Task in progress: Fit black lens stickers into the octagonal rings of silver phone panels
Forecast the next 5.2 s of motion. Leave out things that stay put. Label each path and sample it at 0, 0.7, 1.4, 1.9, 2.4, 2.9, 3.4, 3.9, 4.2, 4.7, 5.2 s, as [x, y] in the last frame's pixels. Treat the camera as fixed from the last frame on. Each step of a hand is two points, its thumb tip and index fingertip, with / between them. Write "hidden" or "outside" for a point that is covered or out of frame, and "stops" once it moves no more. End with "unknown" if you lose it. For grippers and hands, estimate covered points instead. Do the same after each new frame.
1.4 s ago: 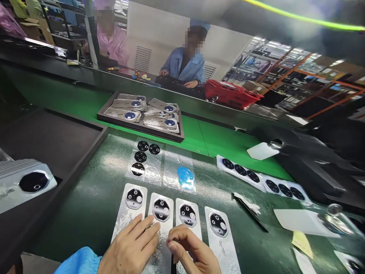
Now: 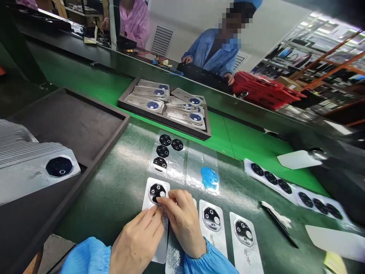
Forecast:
small black tape piece: [156, 199] [156, 197] [159, 195] [159, 192] [155, 190] [151, 189] [157, 187] [197, 185] [255, 200] [241, 189] [239, 188]
right hand: [168, 200]/[160, 199] [168, 197]/[161, 198] [167, 196]/[161, 197] [168, 192]/[163, 194] [163, 190]/[157, 191] [162, 189]/[155, 192] [166, 186]/[159, 190] [201, 186]/[196, 188] [262, 204]/[257, 201] [254, 198]/[240, 193] [265, 204]/[261, 196]

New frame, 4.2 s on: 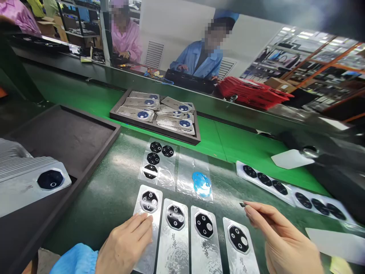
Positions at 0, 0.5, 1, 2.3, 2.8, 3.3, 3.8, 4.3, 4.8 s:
silver phone panel: [242, 253] [242, 253] [242, 253] [246, 255] [214, 251] [123, 226] [118, 228] [126, 229] [194, 247]
black lens sticker: [151, 172] [151, 172] [151, 172] [151, 172] [151, 172] [148, 171] [149, 172] [148, 173] [221, 181]
small black tape piece: [242, 204] [234, 194] [232, 193] [232, 193] [232, 193] [232, 193] [232, 193] [232, 193] hidden
right hand: [246, 208]/[244, 206] [246, 202]/[233, 198] [255, 208]/[252, 200] [251, 218]/[252, 230] [234, 221]/[227, 227] [149, 181]/[148, 167] [150, 179]/[149, 167] [151, 180]/[145, 167] [220, 193]/[212, 173]

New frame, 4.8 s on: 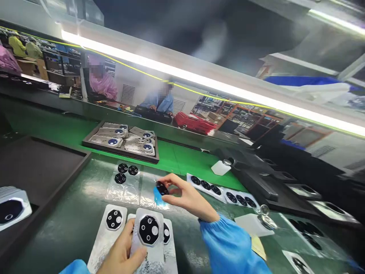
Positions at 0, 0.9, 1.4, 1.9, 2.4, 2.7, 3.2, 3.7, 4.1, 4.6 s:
silver phone panel: [147, 250] [169, 212] [166, 213] [166, 213] [165, 217] stops
black lens sticker: [162, 188] [189, 203] [186, 203] stops
left hand: [148, 244]/[144, 218] [171, 205]/[168, 199] [168, 204]/[166, 199] [169, 206]/[165, 201] stops
right hand: [162, 197]/[158, 184] [194, 206]/[192, 200] [191, 207]/[190, 199] stops

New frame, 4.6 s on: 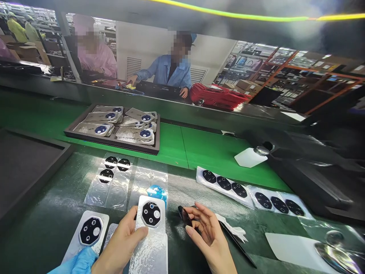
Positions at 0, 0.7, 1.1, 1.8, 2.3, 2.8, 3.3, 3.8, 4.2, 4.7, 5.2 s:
silver phone panel: [149, 237] [149, 240] [149, 241] [148, 244] [150, 242] [150, 243] [150, 243] [150, 243] [156, 251] [158, 255] [158, 256]
black lens sticker: [184, 216] [183, 220] [183, 220] [184, 220] [184, 219] [184, 220] [184, 220] [183, 220] [169, 229] [161, 235] [162, 234]
left hand: [154, 226]/[153, 209] [153, 223]/[155, 211] [153, 223]/[153, 211] [148, 227]/[153, 209] [150, 237]/[155, 213] [151, 236]/[155, 212] [150, 237]/[154, 210] [151, 237]/[155, 212] [155, 251]/[161, 218] [156, 255]/[164, 219] [157, 253]/[164, 218]
right hand: [189, 221]/[195, 204] [187, 227]/[190, 210] [187, 228]/[189, 211] [187, 227]/[190, 210] [187, 226]/[190, 209] [187, 225]/[190, 209] [187, 226]/[190, 209] [187, 226]/[190, 208] [176, 240]/[178, 218] [166, 246]/[169, 222] [164, 244]/[168, 219]

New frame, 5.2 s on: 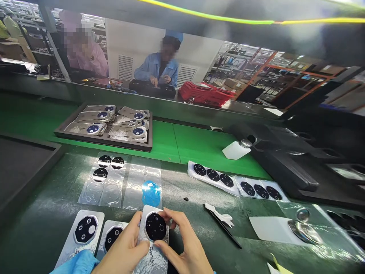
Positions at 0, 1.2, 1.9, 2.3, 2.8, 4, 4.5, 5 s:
silver phone panel: [153, 247] [149, 246] [149, 244] [149, 242] [148, 245] hidden outside outside
black lens sticker: [156, 227] [154, 227] [151, 225] [151, 223] [149, 228] hidden outside outside
left hand: [152, 244]/[158, 212] [152, 221]/[156, 213] [152, 222]/[156, 213] [149, 217]/[154, 213] [158, 243]/[155, 219] unknown
right hand: [159, 235]/[162, 212] [155, 241]/[161, 213] [156, 235]/[162, 207] [166, 218]/[163, 205] [164, 228]/[160, 213] unknown

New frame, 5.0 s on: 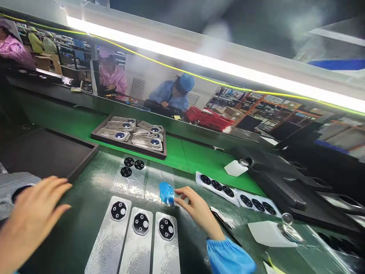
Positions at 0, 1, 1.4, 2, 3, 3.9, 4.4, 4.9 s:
silver phone panel: [109, 235] [109, 235] [109, 236] [108, 236] [158, 230] stops
black lens sticker: [126, 172] [127, 171] [126, 173] [125, 176] [185, 204] [183, 206] stops
left hand: [81, 210]/[84, 194] [109, 235]/[115, 211] [103, 234]/[115, 208] [110, 214]/[113, 203] [159, 216]/[156, 205] stops
right hand: [173, 196]/[171, 194] [125, 170]/[127, 166] [123, 174]/[125, 167] [127, 182]/[123, 171] [186, 211]/[184, 198] [184, 212]/[183, 200] stops

